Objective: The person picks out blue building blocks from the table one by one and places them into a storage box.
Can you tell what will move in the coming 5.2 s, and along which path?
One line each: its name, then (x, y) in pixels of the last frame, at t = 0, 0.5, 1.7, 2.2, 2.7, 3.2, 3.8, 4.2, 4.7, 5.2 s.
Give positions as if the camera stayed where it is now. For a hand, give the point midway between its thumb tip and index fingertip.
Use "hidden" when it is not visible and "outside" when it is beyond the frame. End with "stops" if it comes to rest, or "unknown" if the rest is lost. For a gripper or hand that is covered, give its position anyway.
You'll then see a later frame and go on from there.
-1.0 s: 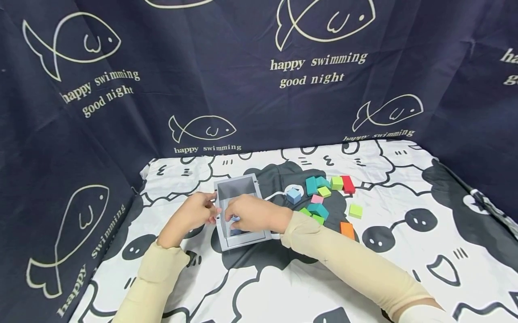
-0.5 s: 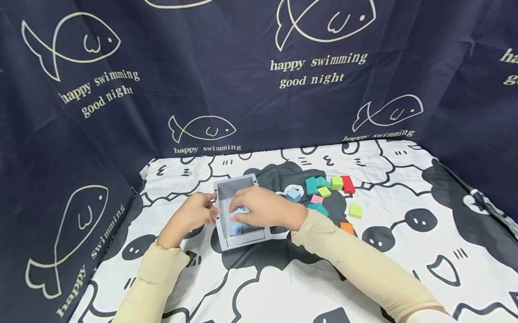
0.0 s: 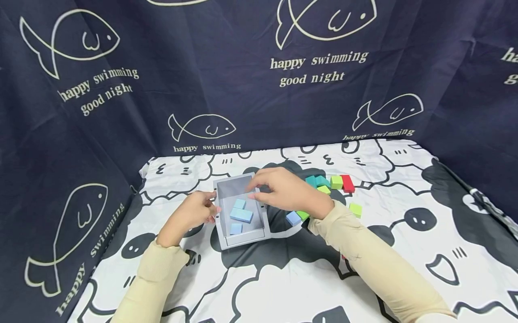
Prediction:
right hand: (253, 196) (272, 185) (289, 185) (289, 190) (289, 194) stops

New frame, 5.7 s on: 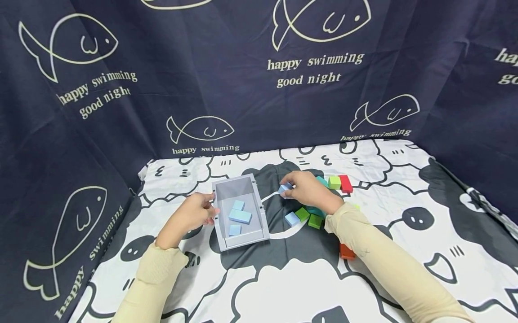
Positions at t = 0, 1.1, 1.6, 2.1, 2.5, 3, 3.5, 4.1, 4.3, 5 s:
light blue block: (285, 189) (267, 186) (256, 194) (243, 205) (242, 214) (240, 222) (240, 225) stops
right hand: (286, 190) (267, 187) (255, 198) (244, 209) (244, 216) (244, 226) (244, 229) stops

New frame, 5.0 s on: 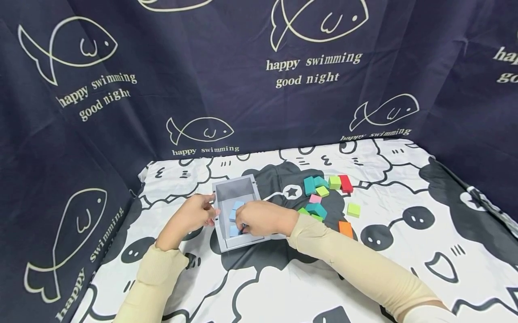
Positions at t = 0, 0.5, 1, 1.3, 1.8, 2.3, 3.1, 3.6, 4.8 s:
right hand: (247, 233) (241, 228) (255, 209) (268, 206) (278, 210) (285, 216) (291, 221) stops

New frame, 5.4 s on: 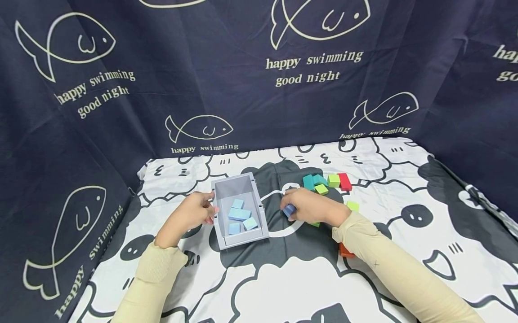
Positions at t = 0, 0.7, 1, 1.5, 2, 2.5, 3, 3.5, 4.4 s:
light blue block: (289, 210) (288, 205) (286, 202) (280, 195) (272, 190) (260, 191) (245, 199) (235, 211) (235, 215)
right hand: (291, 215) (288, 209) (285, 205) (278, 198) (272, 194) (257, 196) (243, 203) (236, 214) (244, 215)

